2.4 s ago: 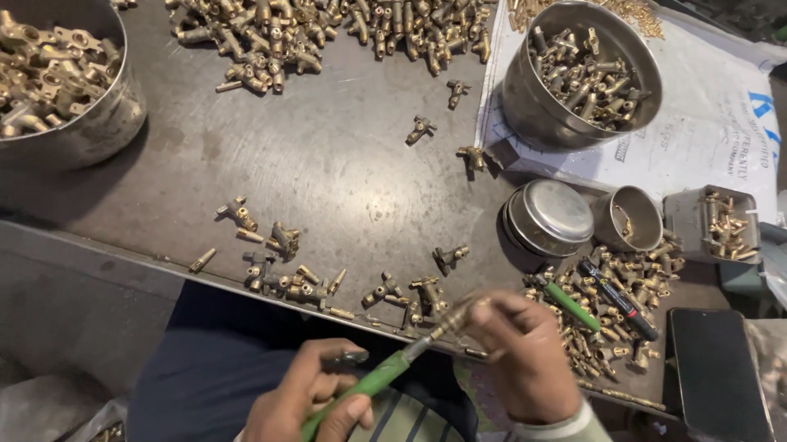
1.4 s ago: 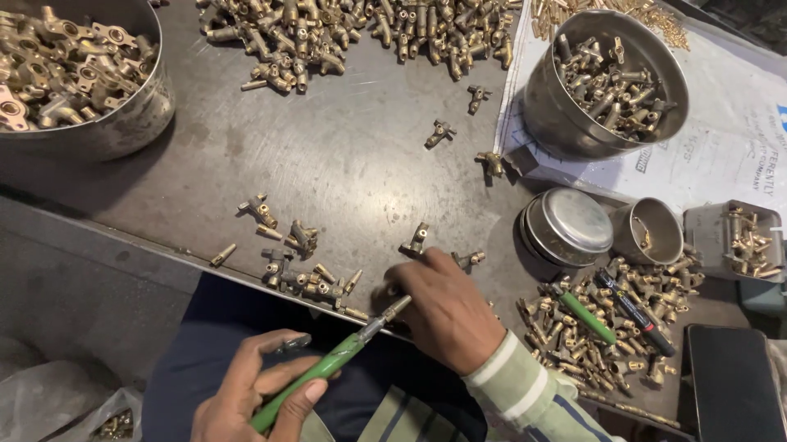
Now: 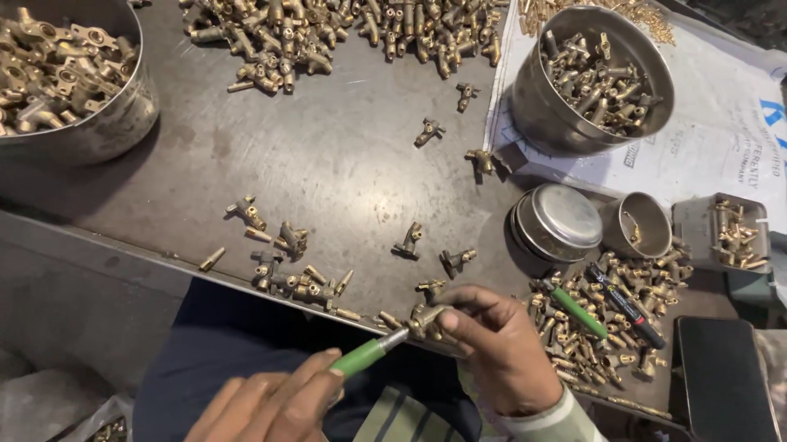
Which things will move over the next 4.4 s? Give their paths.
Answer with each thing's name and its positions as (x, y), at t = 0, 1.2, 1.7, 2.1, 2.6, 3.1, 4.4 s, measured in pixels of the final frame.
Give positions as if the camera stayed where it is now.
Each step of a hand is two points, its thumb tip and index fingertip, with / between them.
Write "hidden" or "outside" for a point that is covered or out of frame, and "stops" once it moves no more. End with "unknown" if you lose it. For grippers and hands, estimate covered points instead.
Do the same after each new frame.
green-handled tool with brass tip: (354, 362) (370, 382) (367, 380) (360, 385) (388, 403) (368, 369) (302, 361)
brass valve body: (428, 320) (442, 323) (433, 325) (430, 332) (455, 333) (453, 305) hidden
left hand: (321, 388)/(323, 361) (359, 386)/(345, 339) (343, 385)/(339, 352) (353, 398)/(346, 356) (362, 400)/(375, 356) (355, 385)/(339, 321) (287, 383)/(265, 343)
right hand: (452, 318)/(441, 300) (454, 321)/(434, 293) (444, 328)/(432, 310) (450, 333)/(440, 316) (488, 322)/(475, 300) (474, 303)/(466, 305) (424, 291)/(414, 270)

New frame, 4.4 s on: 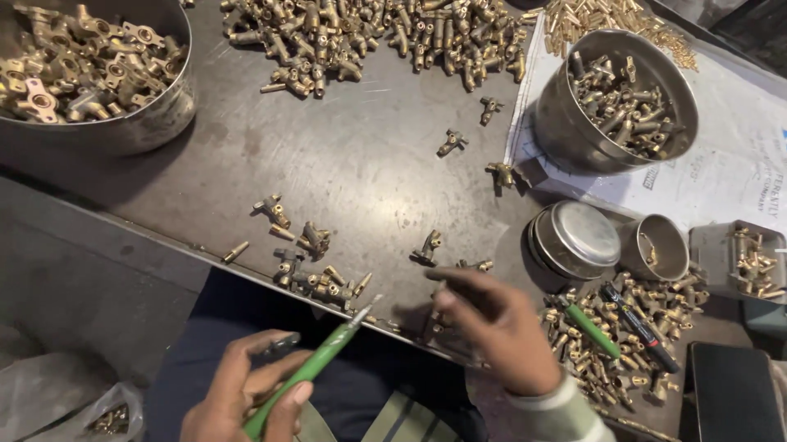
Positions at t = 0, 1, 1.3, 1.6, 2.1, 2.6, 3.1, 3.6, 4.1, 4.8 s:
green-handled tool with brass tip: (317, 362) (348, 358) (341, 351) (368, 345) (361, 365) (364, 361) (368, 364) (359, 361) (385, 368) (372, 386)
brass valve body: (428, 248) (428, 248) (442, 254) (428, 316) (427, 327) (436, 324) (446, 302) (409, 279) stops
brass valve body: (453, 299) (453, 299) (453, 299) (453, 299) (453, 299) (453, 299) (454, 300) (454, 302) (451, 339) (451, 351)
left hand: (302, 383)/(282, 342) (330, 372)/(311, 339) (326, 365)/(308, 327) (344, 369)/(349, 336) (338, 390)/(330, 365) (349, 399)/(343, 360) (341, 386)/(330, 335) (336, 382)/(321, 339) (354, 391)/(359, 346) (342, 394)/(334, 351)
right hand: (442, 299)/(432, 278) (463, 254)/(454, 227) (448, 263)/(446, 241) (450, 319)/(436, 293) (439, 330)/(433, 314) (449, 324)/(440, 315) (463, 296)/(458, 291) (456, 316)/(471, 298) (462, 346)/(445, 332) (480, 350)/(470, 341)

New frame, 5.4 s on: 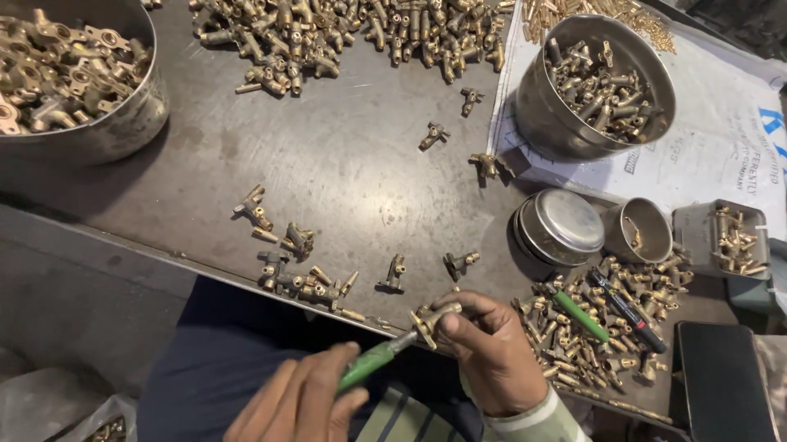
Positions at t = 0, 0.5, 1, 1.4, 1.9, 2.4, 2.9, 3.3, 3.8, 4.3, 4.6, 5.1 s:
green-handled tool with brass tip: (363, 366) (374, 381) (346, 366) (384, 367) (467, 363) (456, 391) (452, 391) (448, 378) (343, 351) (383, 362) (373, 346) (386, 372)
brass valve body: (434, 322) (499, 288) (449, 322) hidden hidden hidden hidden hidden (457, 312) (457, 311) (444, 303) (456, 317)
left hand: (365, 382)/(337, 341) (351, 390)/(346, 350) (338, 374)/(311, 338) (367, 369)/(358, 330) (358, 402)/(357, 321) (387, 399)/(402, 311) (338, 380)/(400, 322) (377, 396)/(372, 312) (305, 365)/(289, 333) (353, 372)/(348, 345) (349, 375)/(338, 360) (352, 387)/(348, 356)
right hand: (449, 322)/(440, 306) (522, 277)/(507, 272) (473, 309)/(454, 289) (407, 357)/(398, 340) (468, 350)/(452, 317) (458, 403)/(444, 350) (459, 397)/(439, 352) (450, 383)/(433, 335) (477, 303)/(454, 277) (491, 298)/(475, 278) (470, 298)/(455, 292) (475, 308)/(461, 300)

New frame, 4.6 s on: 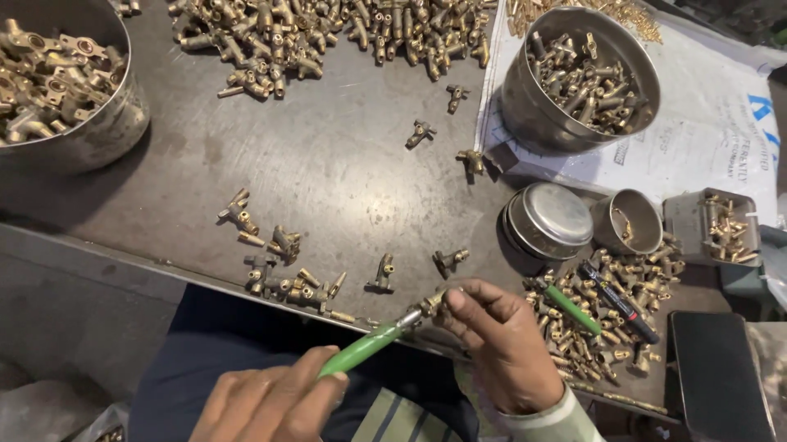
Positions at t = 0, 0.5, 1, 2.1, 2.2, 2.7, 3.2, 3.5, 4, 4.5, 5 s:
green-handled tool with brass tip: (359, 351) (377, 375) (374, 377) (373, 376) (369, 374) (365, 390) (330, 373) (324, 373) (367, 366) (358, 368) (355, 377)
brass valve body: (434, 304) (446, 320) (469, 302) (458, 328) (453, 332) (448, 347) (433, 296) (415, 263) stops
brass valve body: (413, 321) (413, 321) (413, 321) (413, 321) (413, 321) (413, 321) (411, 322) (410, 323) (424, 335) (423, 332) (435, 328)
left hand: (335, 381)/(323, 366) (343, 392)/(338, 360) (352, 389)/(338, 345) (356, 394)/(337, 360) (353, 393)/(332, 358) (333, 397)/(316, 356) (295, 390)/(270, 355) (290, 391)/(269, 360) (321, 404)/(336, 369) (326, 392)/(326, 382) (324, 388)/(306, 354)
right hand: (459, 299)/(445, 293) (465, 308)/(451, 300) (491, 292)/(470, 287) (478, 323)/(464, 300) (472, 330)/(458, 304) (466, 343)/(455, 326) (445, 286)/(444, 270) (441, 337)/(407, 316) (447, 340)/(430, 315) (450, 325)/(439, 322) (455, 327)/(444, 314)

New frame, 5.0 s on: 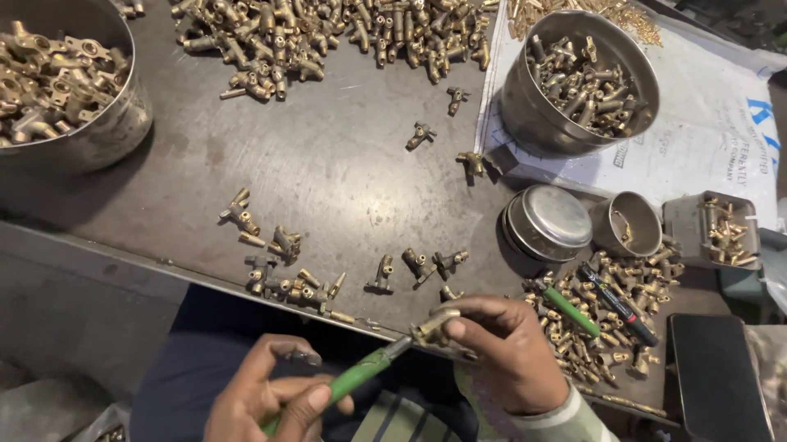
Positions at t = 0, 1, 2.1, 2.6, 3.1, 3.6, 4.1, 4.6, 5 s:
green-handled tool with brass tip: (354, 377) (346, 374) (364, 395) (353, 383) (361, 384) (367, 381) (332, 365) (369, 346) (360, 366)
brass valve body: (449, 295) (467, 289) (434, 333) (430, 335) (428, 326) (464, 289) (411, 263) stops
brass valve body: (434, 327) (417, 285) stops
brass valve body: (450, 262) (450, 262) (450, 262) (450, 262) (450, 262) (450, 262) (450, 262) (450, 298) (425, 317)
left hand: (324, 388)/(306, 354) (320, 381)/(301, 364) (332, 398)/(328, 372) (327, 391)/(311, 357) (332, 392)/(324, 363) (346, 390)/(339, 352) (324, 379)/(311, 342) (342, 368)/(344, 340) (331, 380)/(324, 343)
right hand: (454, 327)/(443, 314) (493, 286)/(483, 273) (446, 335)/(435, 315) (448, 343)/(430, 321) (441, 330)/(434, 318) (486, 280)/(471, 276) (480, 272)/(469, 239) (457, 313)/(450, 289) (449, 334)/(424, 309)

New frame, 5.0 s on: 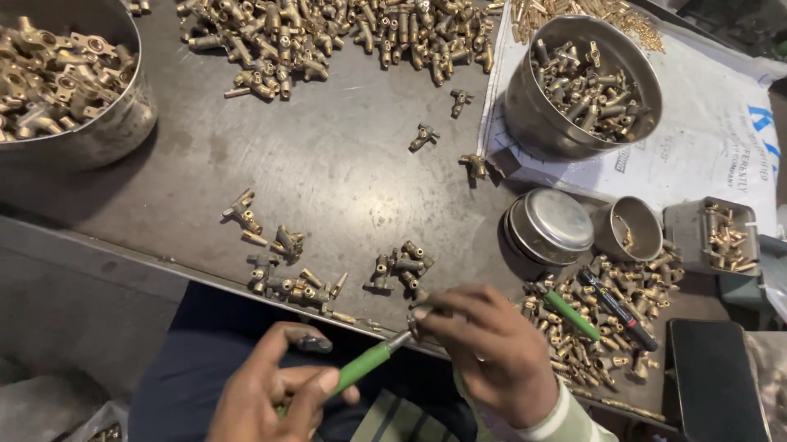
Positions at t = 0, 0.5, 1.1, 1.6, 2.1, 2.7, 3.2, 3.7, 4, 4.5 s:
green-handled tool with brass tip: (358, 367) (355, 380) (345, 368) (371, 353) (362, 366) (367, 369) (362, 390) (440, 390) (452, 393) (452, 399)
brass valve body: (425, 319) (436, 329) (448, 290) (441, 309) (434, 325) (448, 324) (504, 298) hidden hidden hidden
left hand: (329, 380)/(322, 344) (329, 391)/(310, 365) (320, 378)/(306, 346) (349, 380)/(343, 352) (340, 394)/(333, 375) (343, 387)/(330, 363) (335, 397)/(331, 350) (378, 414)/(363, 332) (376, 397)/(399, 332) (349, 378)/(404, 321)
right hand: (448, 336)/(424, 311) (463, 324)/(443, 303) (462, 278)/(455, 281) (461, 305)/(448, 294) (457, 322)/(441, 304) (469, 302)/(435, 285) (535, 281)/(505, 268) (447, 361)/(435, 346) (458, 384)/(439, 355) (455, 381)/(436, 359)

